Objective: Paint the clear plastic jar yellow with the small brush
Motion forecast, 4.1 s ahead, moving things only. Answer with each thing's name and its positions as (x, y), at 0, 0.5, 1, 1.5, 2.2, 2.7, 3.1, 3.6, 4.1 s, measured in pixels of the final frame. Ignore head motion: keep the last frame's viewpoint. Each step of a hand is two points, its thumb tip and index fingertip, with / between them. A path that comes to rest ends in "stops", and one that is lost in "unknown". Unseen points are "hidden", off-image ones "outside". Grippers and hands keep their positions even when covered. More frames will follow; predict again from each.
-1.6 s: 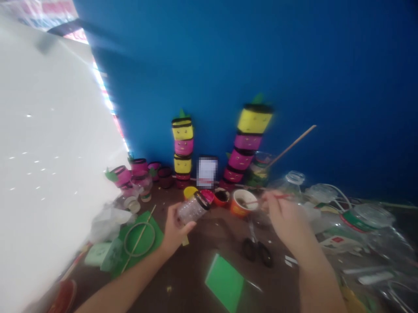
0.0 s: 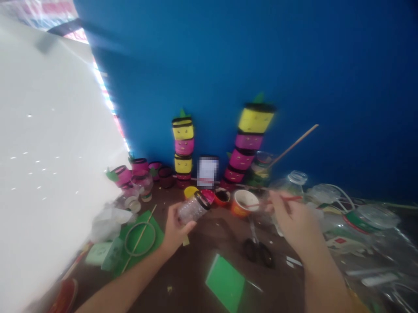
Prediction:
red-handled paintbrush: (273, 202) (281, 203) (285, 205) (273, 207) (270, 199) (275, 203) (287, 204) (290, 210) (287, 213)
right hand: (268, 193)/(269, 205) (277, 194)/(276, 204) (286, 206)/(283, 206) (274, 206)/(268, 209) (270, 191)/(267, 205) (271, 194)/(269, 205) (286, 201)/(284, 201) (293, 212)/(286, 210) (283, 216)/(279, 214)

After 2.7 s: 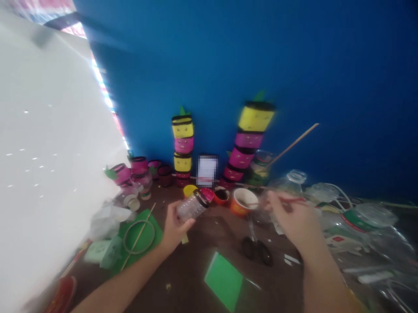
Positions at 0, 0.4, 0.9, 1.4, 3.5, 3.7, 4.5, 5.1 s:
red-handled paintbrush: (274, 202) (287, 203) (290, 208) (287, 212) (272, 197) (275, 199) (291, 209) (289, 209)
right hand: (271, 192)/(269, 204) (286, 199)/(283, 200) (293, 211)/(286, 209) (282, 215)/(278, 213) (272, 192)/(262, 198) unknown

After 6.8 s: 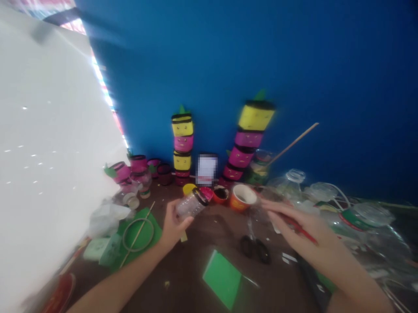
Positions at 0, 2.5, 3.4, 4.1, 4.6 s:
red-handled paintbrush: (282, 217) (331, 215) (270, 267) (282, 248) (264, 265)
right hand: (270, 217)/(259, 208) (334, 197)/(314, 198) (264, 263)/(256, 242) (267, 263)/(261, 245) (257, 264)/(250, 245)

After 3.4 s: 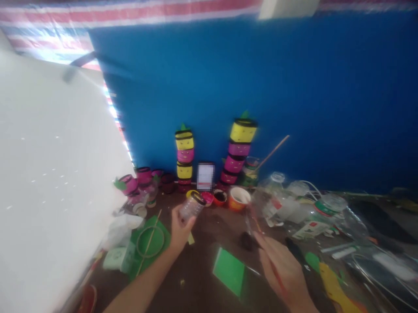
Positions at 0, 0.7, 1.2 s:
red-handled paintbrush: (266, 252) (274, 236) (262, 252)

